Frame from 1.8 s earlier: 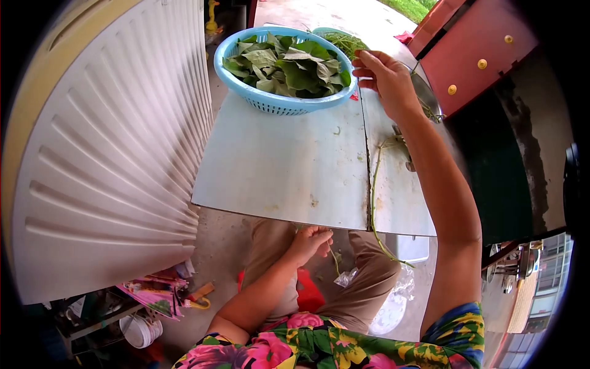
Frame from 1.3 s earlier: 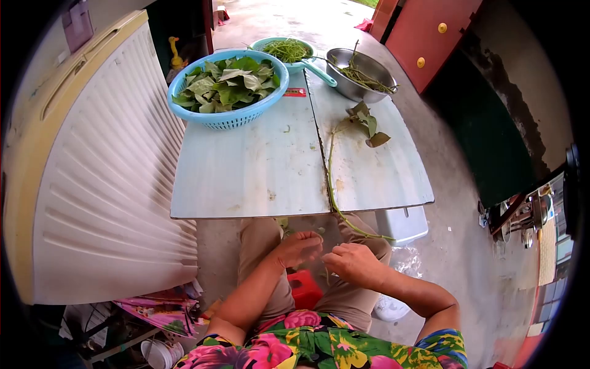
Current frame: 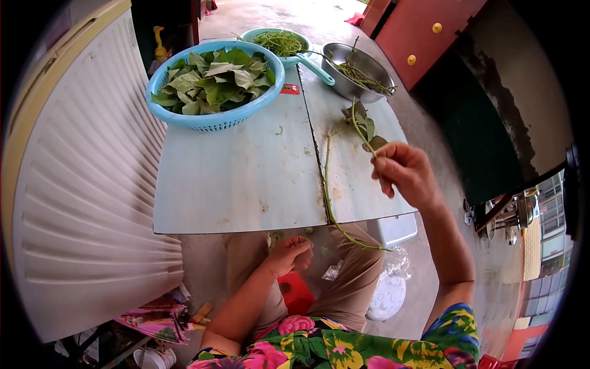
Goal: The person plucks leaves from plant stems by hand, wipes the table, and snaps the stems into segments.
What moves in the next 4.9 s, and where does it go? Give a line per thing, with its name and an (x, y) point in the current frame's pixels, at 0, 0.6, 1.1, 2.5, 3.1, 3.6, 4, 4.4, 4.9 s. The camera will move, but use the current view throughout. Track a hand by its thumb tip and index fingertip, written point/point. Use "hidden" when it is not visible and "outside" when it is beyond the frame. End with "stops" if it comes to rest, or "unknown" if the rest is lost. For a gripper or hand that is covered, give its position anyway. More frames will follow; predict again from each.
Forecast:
long green vine stem: (326, 184) (326, 184) (326, 184) (304, 202) (305, 202) (311, 211) (298, 198) (294, 199) (286, 188)
thin green leaf stalk: (363, 137) (284, 21) hidden hidden hidden hidden hidden hidden hidden
heart-shaped green leaf: hidden hidden hidden (375, 152) (376, 141) (362, 135) (375, 159) (385, 159) (392, 167)
left hand: (307, 242)/(310, 245) (298, 234)/(303, 240) (300, 240)/(304, 245) (333, 160)/(332, 158) (334, 154)/(333, 154) (332, 153)/(332, 155) (335, 154)/(335, 158) (333, 152)/(332, 157) (323, 135)/(314, 136)
right hand: (379, 159)/(375, 163) (291, 29)/(294, 28) (324, 101)/(323, 102) (354, 242)/(354, 239) (343, 160)/(342, 156) (340, 165)/(340, 164) (345, 163)/(345, 161) (354, 156)/(353, 156) (364, 151)/(366, 148)

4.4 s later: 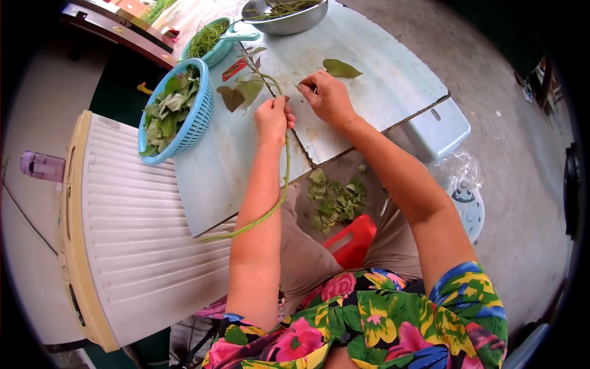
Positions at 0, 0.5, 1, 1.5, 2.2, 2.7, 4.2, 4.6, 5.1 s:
long green vine stem: (288, 157) (282, 149) (288, 170) (297, 179) stops
heart-shaped green leaf: (341, 68) (352, 72) (335, 68) (326, 203) (329, 222) (340, 216) (348, 228) (341, 218) (340, 213)
thin green leaf stalk: (306, 81) (308, 74) (293, 96) (319, 246) (318, 259) (339, 255) (332, 261) (331, 256) (329, 250)
left hand: (283, 97)/(289, 101) (271, 87)/(268, 93) (272, 136)/(285, 133) (312, 220)/(319, 215) (326, 240)/(326, 226) (340, 230)/(343, 232) (343, 236)/(345, 242) (338, 231)/(337, 233) (335, 229)/(337, 228)
right hand: (302, 88)/(304, 88) (306, 77)/(305, 73) (295, 99)/(292, 94) (330, 261)/(319, 260) (348, 239)/(349, 237) (345, 222)/(347, 228) (346, 218)/(342, 219) (368, 198)/(363, 212) (350, 215)/(352, 222)

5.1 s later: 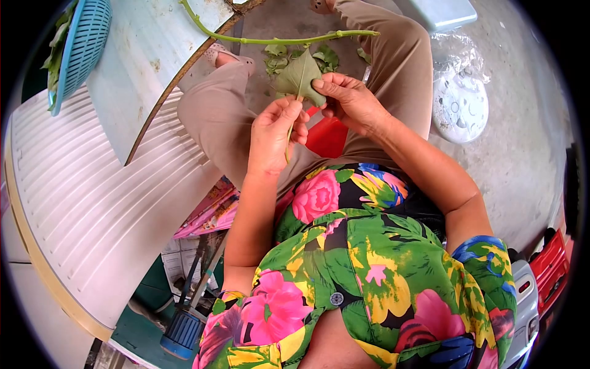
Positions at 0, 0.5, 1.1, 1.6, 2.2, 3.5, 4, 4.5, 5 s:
heart-shaped green leaf: (301, 78) (302, 86) (298, 85) (295, 74) (290, 78) (339, 76) (235, 154) hidden hidden
thin green leaf stalk: (289, 137) (290, 139) (286, 139) (286, 133) (290, 137) (275, 102) (284, 107) (276, 81) (260, 81)
left hand: (295, 103)/(299, 101) (296, 100)/(298, 101) (290, 99)/(290, 103) (289, 92)/(287, 97) (294, 98)/(295, 102) (269, 87)/(278, 88) (274, 81)/(279, 87) (275, 75)/(279, 79) (257, 76)/(264, 77)
right hand: (317, 80)/(321, 91) (318, 87)/(315, 93) (324, 51)/(317, 66) (305, 82)/(308, 93) (306, 75)/(306, 82) (331, 60)/(331, 68) (228, 133)/(236, 120) unknown

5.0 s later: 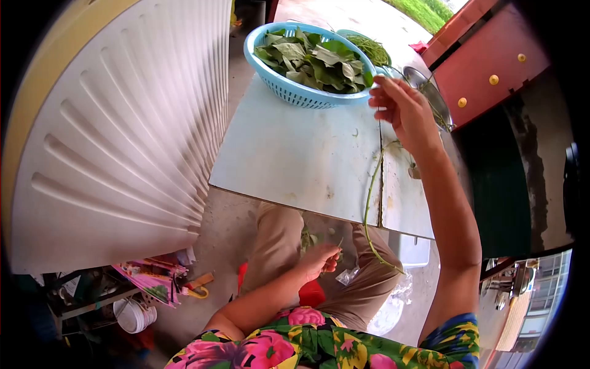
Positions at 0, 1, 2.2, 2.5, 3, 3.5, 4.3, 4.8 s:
thin green leaf stalk: (336, 251) (334, 255) (330, 252) (332, 255) (337, 260) (336, 259) (334, 252) (365, 292)
left hand: (338, 248)/(339, 251) (335, 249)/(332, 249) (337, 257)/(335, 258) (336, 256)/(335, 258) (336, 257)/(335, 260) (335, 261)/(336, 261) (336, 259)/(337, 260) (337, 246)/(339, 249)
right hand: (387, 81)/(373, 83) (339, 270)/(334, 274) (341, 264)/(337, 267) (343, 265)/(340, 266) (342, 266)/(339, 268) (343, 264)/(340, 265) (346, 265)/(337, 268) (376, 295)/(375, 298)

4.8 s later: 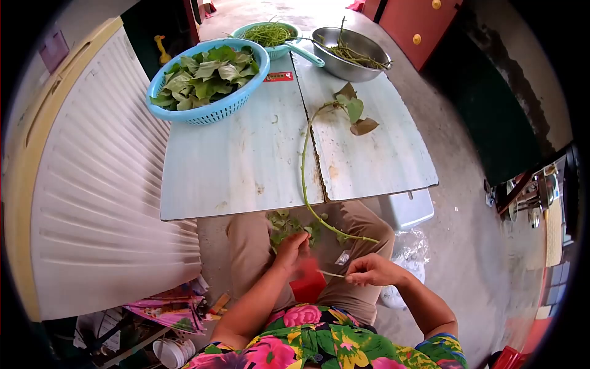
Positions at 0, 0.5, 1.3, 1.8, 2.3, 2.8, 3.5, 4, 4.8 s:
long green vine stem: (303, 175) (303, 175) (303, 175) (303, 175) (290, 174) (296, 179) (344, 168) (344, 168) hidden
thin green leaf stalk: (336, 275) (315, 50) hidden hidden hidden hidden hidden hidden hidden
green leaf with stalk: (354, 109) (354, 109) (354, 109) (354, 109) (355, 102) (354, 112) (375, 236) (314, 276) (312, 260)
left hand: (304, 234)/(308, 237) (312, 235)/(317, 239) (307, 234)/(312, 236) (296, 214)/(301, 213) (321, 103)/(318, 101) (317, 105)/(312, 105) (358, 186)/(361, 187) (320, 261)/(322, 262) (307, 241)/(308, 243)
right hand: (349, 275)/(351, 278) (328, 56)/(328, 61) (312, 98)/(313, 105) (328, 172)/(330, 170) (332, 120)/(330, 114) (334, 123)/(331, 123) (393, 193)/(387, 199) (323, 247)/(323, 252) (315, 248)/(309, 252)

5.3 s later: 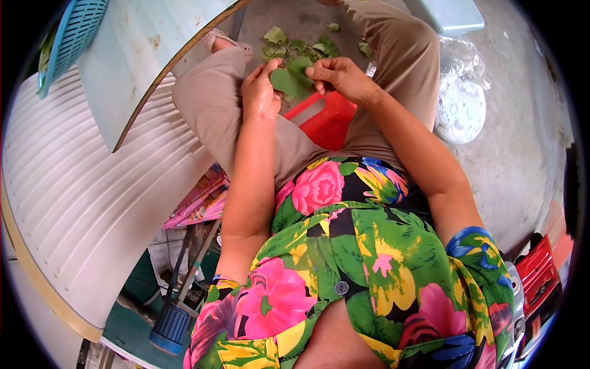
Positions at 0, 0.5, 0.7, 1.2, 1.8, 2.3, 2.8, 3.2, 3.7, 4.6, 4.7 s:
green leaf with stalk: (292, 78) (304, 65) (295, 67) (309, 64) (313, 67) (308, 71) (314, 80) (297, 72) (291, 59) (275, 74) (273, 74)
left hand: (274, 59)/(278, 60) (280, 63)/(287, 59) (278, 61)/(285, 59) (291, 63)/(293, 63) (298, 67)/(302, 69) (300, 68)/(300, 73) (311, 76)/(310, 81) (293, 65)/(293, 70) (283, 63)/(283, 66) (292, 66)/(292, 67) (293, 67)/(293, 67)
right hand: (308, 70)/(314, 81) (325, 44)/(318, 56) (330, 41)/(325, 51) (310, 59)/(312, 69) (308, 67)/(306, 69) (319, 47)/(320, 50) (308, 64)/(307, 66) (309, 62)/(310, 69) (312, 59)/(313, 69) (310, 70)/(309, 67) (311, 70)/(310, 67)

